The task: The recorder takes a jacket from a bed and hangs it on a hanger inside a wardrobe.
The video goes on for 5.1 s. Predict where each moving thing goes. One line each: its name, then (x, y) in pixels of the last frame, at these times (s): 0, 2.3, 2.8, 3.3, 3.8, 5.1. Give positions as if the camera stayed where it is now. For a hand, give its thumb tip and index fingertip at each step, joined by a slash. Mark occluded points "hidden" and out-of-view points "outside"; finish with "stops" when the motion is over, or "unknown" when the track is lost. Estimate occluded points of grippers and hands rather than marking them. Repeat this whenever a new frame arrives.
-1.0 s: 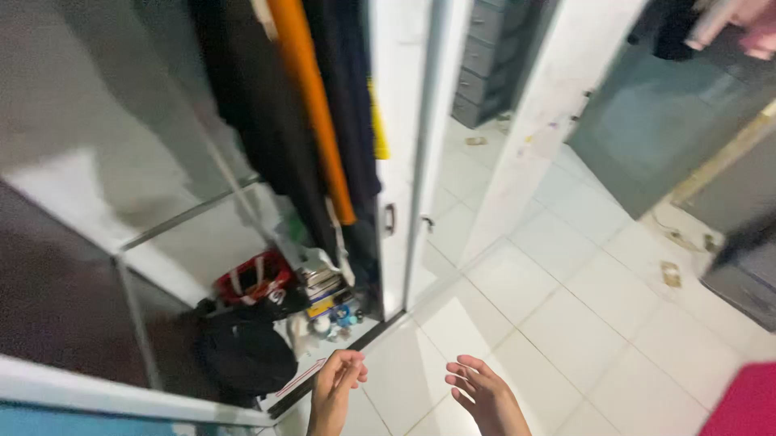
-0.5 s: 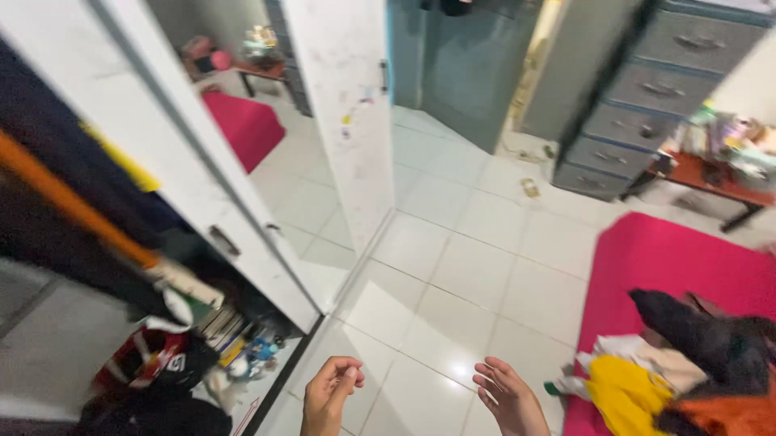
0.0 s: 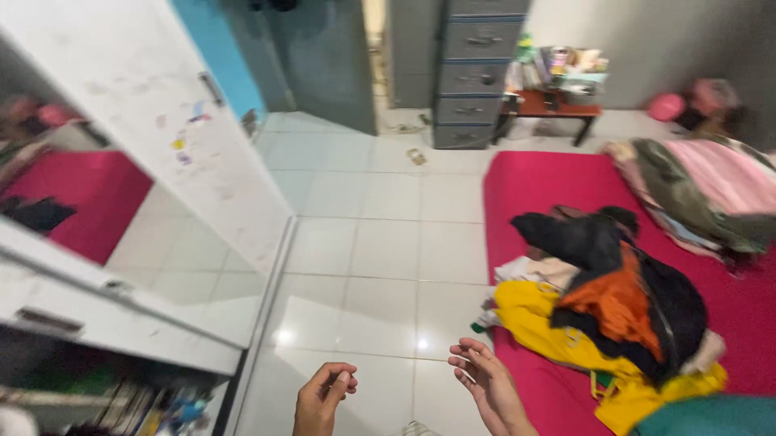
black jacket with orange lining: (618, 291) (618, 291) (618, 291) (618, 291) (605, 269) (567, 287)
gray plastic hanger: hidden (606, 288) (606, 288) (606, 288) (606, 288) (553, 310)
right hand: (475, 351)/(463, 345) (691, 289)/(680, 283) (678, 295)/(671, 291) (606, 292)/(607, 291) (626, 282)/(631, 274) (626, 366)/(629, 363)

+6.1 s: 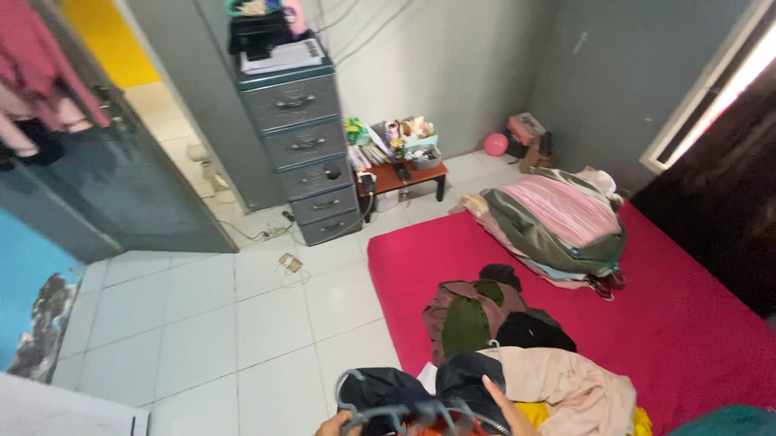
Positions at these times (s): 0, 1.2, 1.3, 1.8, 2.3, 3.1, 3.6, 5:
black jacket with orange lining: (424, 402) outside outside outside outside (392, 429) (398, 433) outside
gray plastic hanger: (394, 414) (297, 434) outside outside outside outside outside outside
left hand: (360, 423)/(360, 420) outside outside outside outside outside outside outside
right hand: outside/(491, 421) outside outside outside/(495, 423) (454, 433)/(460, 416) (430, 418)/(434, 409) outside (397, 390)/(387, 365)

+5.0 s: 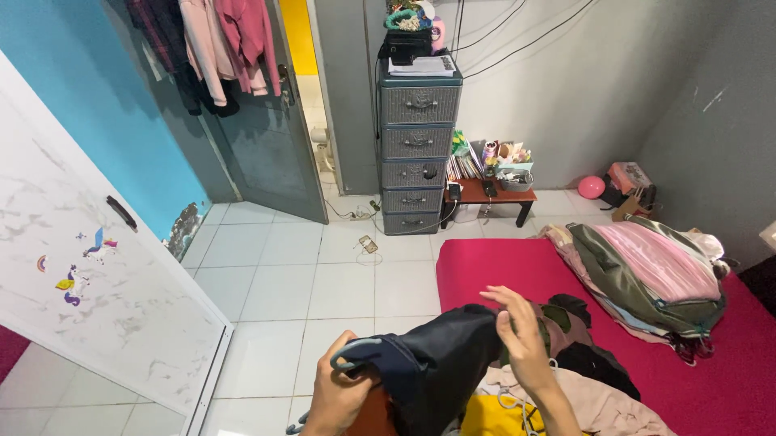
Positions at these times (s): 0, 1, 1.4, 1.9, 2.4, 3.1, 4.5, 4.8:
black jacket with orange lining: (430, 373) (460, 397) (471, 397) (475, 398) (467, 398) (453, 407) (508, 428) (510, 434)
gray plastic hanger: (361, 361) (372, 374) (384, 386) (383, 372) (375, 375) (393, 392) (462, 406) (472, 411)
left hand: (376, 370)/(365, 362) (397, 397)/(387, 375) (394, 401)/(377, 395) (402, 393)/(379, 372) (403, 387)/(383, 374) (407, 395)/(395, 388) (429, 403)/(427, 412) outside/(451, 412)
right hand: (498, 311)/(489, 298) (554, 316)/(542, 345) (573, 321)/(557, 351) (576, 319)/(559, 347) (563, 325)/(549, 350) (478, 385)/(482, 365) (516, 402)/(518, 379) (531, 405)/(530, 383)

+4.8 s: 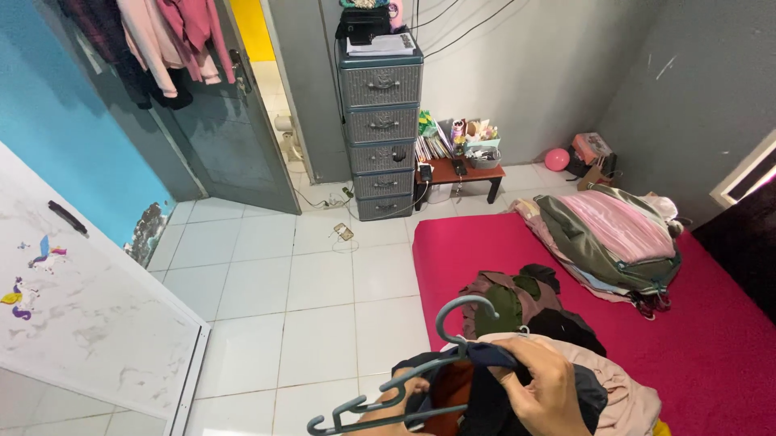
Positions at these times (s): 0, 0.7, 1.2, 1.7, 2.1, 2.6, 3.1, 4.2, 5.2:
black jacket with orange lining: (479, 397) (492, 404) (432, 394) (422, 387) outside outside outside outside outside
gray plastic hanger: (439, 378) (477, 394) (475, 356) (448, 354) (392, 390) outside outside outside outside
left hand: (431, 433)/(427, 384) (385, 371)/(384, 383) (403, 435)/(399, 426) (351, 427)/(352, 411) outside/(260, 403) outside outside outside outside
right hand: (494, 367)/(492, 346) (532, 389)/(537, 368) (519, 383)/(513, 353) (488, 377)/(486, 361) (439, 415)/(435, 395) outside outside outside outside

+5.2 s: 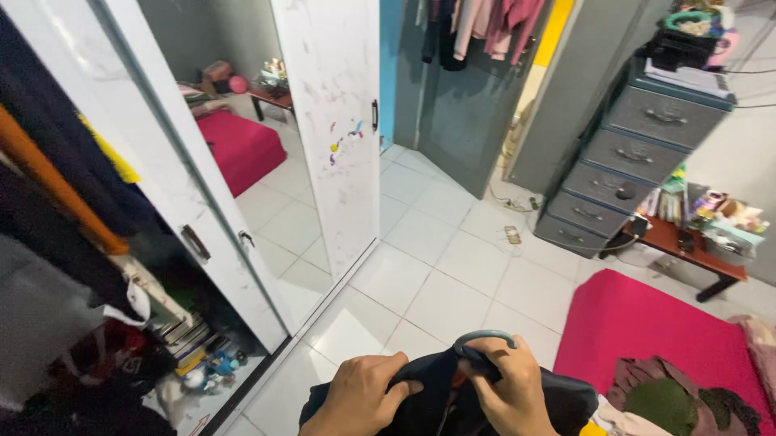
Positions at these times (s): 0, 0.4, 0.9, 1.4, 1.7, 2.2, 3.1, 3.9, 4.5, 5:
black jacket with orange lining: (443, 397) (439, 399) (413, 395) (367, 405) (339, 391) (265, 411) (211, 432) outside outside (325, 370)
gray plastic hanger: (467, 346) (432, 330) (367, 320) (295, 330) (235, 336) (96, 377) outside (141, 381) (232, 328) (314, 255)
left hand: (410, 385)/(389, 384) (395, 379)/(382, 378) (347, 385)/(330, 387) (273, 409)/(261, 421) (221, 427)/outside outside outside outside outside (215, 430)/(231, 421)
right hand: (468, 369)/(470, 348) (483, 378)/(488, 344) (495, 380)/(499, 360) (466, 388)/(479, 367) (454, 352)/(451, 365) (414, 311)/(444, 293) (373, 351)/(379, 333) (310, 379)/(321, 344) (300, 369)/(315, 351) (369, 304)/(381, 296)

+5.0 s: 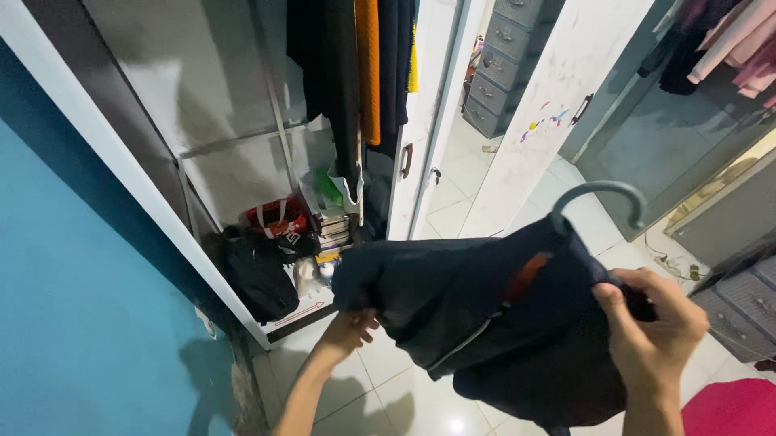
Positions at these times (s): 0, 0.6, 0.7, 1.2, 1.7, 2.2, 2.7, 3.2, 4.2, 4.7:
black jacket with orange lining: (497, 321) (483, 324) (479, 326) (420, 348) (426, 342) (404, 288) (397, 260) (407, 242) (403, 239) (418, 250)
gray plastic hanger: (560, 220) (565, 214) (560, 218) (450, 253) (420, 273) (395, 231) (373, 217) (387, 195) (387, 202) (398, 208)
left hand: (367, 320)/(376, 320) (338, 294)/(348, 282) (331, 290)/(340, 282) (299, 340)/(302, 340) (356, 307)/(341, 314) (361, 270)/(349, 280) (355, 243)/(341, 257) (375, 221)/(365, 228) (378, 229)/(370, 236) (386, 233)/(376, 244)
right hand: (600, 285)/(613, 284) (595, 285)/(600, 286) (588, 287)/(591, 288) (490, 313)/(506, 309) (466, 315)/(481, 309) (432, 259)/(446, 260) (461, 267)/(458, 275) (445, 249)/(457, 243) (436, 239)/(441, 234) (457, 262)/(457, 260)

